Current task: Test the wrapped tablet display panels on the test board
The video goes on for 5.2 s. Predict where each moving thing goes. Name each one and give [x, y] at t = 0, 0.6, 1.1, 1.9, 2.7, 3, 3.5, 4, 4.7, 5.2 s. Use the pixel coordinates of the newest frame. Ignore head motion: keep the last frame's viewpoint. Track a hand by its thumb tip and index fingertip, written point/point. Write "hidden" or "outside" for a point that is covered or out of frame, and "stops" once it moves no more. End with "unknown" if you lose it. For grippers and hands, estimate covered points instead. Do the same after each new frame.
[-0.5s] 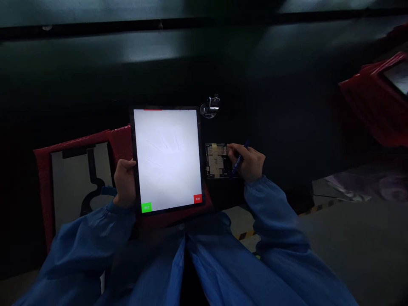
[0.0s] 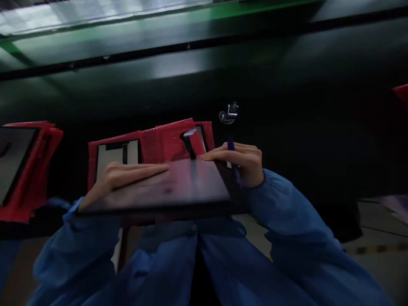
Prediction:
tablet display panel: [167, 187] [180, 175] [179, 168] [177, 167] [177, 167] [178, 169] [115, 179] [116, 172] stops
blue pen: [234, 162] [256, 143] [232, 160] [215, 173] [229, 162] [229, 163] [224, 160] [221, 197] [226, 188] [227, 173]
red bubble-wrap sleeve: [172, 149] [172, 149] [172, 149] [172, 149] [172, 149] [177, 171] [117, 181] [116, 173] stops
orange flex test cable: hidden [226, 153] [212, 153] [200, 167] [209, 154] [209, 154] [208, 152] [189, 162] [189, 162] [199, 163]
right hand: [209, 161]/[204, 162] [224, 132]/[230, 125] [210, 153]/[223, 151] [194, 167]/[209, 168] [206, 154]/[220, 156] [206, 154]/[220, 156] [206, 152]/[211, 149] [185, 179]/[192, 184] [193, 172]/[203, 178] [203, 162]/[216, 161]

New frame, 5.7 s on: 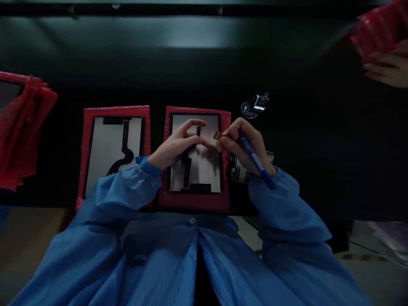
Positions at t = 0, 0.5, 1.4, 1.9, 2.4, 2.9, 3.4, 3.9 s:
blue pen: [256, 160] [257, 162] [247, 169] [251, 168] [244, 171] [248, 169] [244, 172] [251, 162]
orange flex test cable: [219, 137] [218, 143] [218, 145] [218, 144] [218, 145] [218, 145] [216, 148] [221, 138]
left hand: [206, 139]/[207, 126] [209, 142]/[205, 149] [210, 146]/[209, 150] [211, 147]/[208, 150] [209, 146]/[209, 149] [210, 146]/[209, 149] [209, 148]/[209, 154] [201, 130]/[201, 137]
right hand: [219, 138]/[236, 140] [217, 141]/[231, 145] [212, 147]/[228, 150] [212, 147]/[231, 150] [214, 147]/[228, 152] [213, 147]/[230, 152] [211, 150]/[227, 154] [236, 140]/[241, 139]

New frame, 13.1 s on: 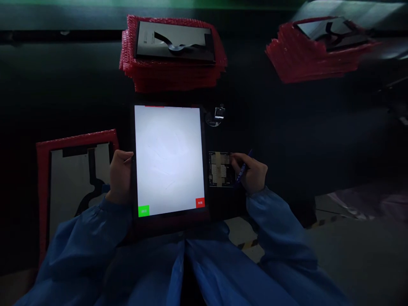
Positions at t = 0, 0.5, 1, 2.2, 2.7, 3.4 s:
tablet display panel: [170, 160] [170, 164] [171, 170] [172, 180] [184, 181] [178, 177]
blue pen: [243, 169] [241, 169] [244, 169] [257, 147] [212, 179] [209, 183]
orange flex test cable: hidden hidden hidden [219, 157] [195, 173] [190, 174]
right hand: [232, 158]/[229, 156] [232, 157]/[228, 155] [232, 156]/[228, 155] [222, 142]/[238, 138] [190, 174]/[204, 176] [185, 175]/[199, 176]

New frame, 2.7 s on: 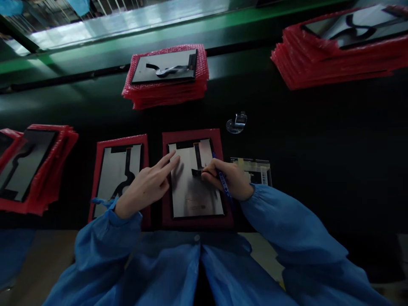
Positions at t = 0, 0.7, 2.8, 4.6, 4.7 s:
tablet display panel: [196, 178] [119, 194] stops
blue pen: [222, 180] [219, 183] [239, 170] [159, 171] [135, 149]
red bubble-wrap sleeve: [196, 180] [196, 180] [190, 177] [124, 194] [124, 194]
orange flex test cable: [207, 173] [201, 173] [219, 161] hidden hidden
stack of red-wrapped panels: [33, 168] [33, 168] [33, 168] [45, 167] [46, 167]
left hand: [168, 176]/[181, 156] [195, 176]/[193, 176] [163, 175]/[162, 179] [7, 208]/[19, 214] [15, 197]/[22, 210]
right hand: [202, 173]/[215, 177] [196, 173]/[211, 177] [217, 156]/[232, 164] [136, 165]/[136, 154] [101, 135]/[107, 142]

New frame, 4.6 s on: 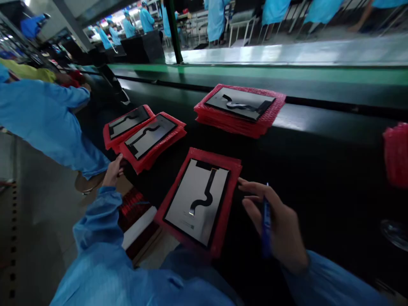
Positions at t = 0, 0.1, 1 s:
blue pen: [266, 221] [259, 189] [174, 123]
left hand: [124, 154]/[124, 161] [130, 150]/[126, 159] [127, 162]/[134, 166]
right hand: [240, 196]/[241, 184] [232, 157]/[225, 160] [165, 126]/[170, 122]

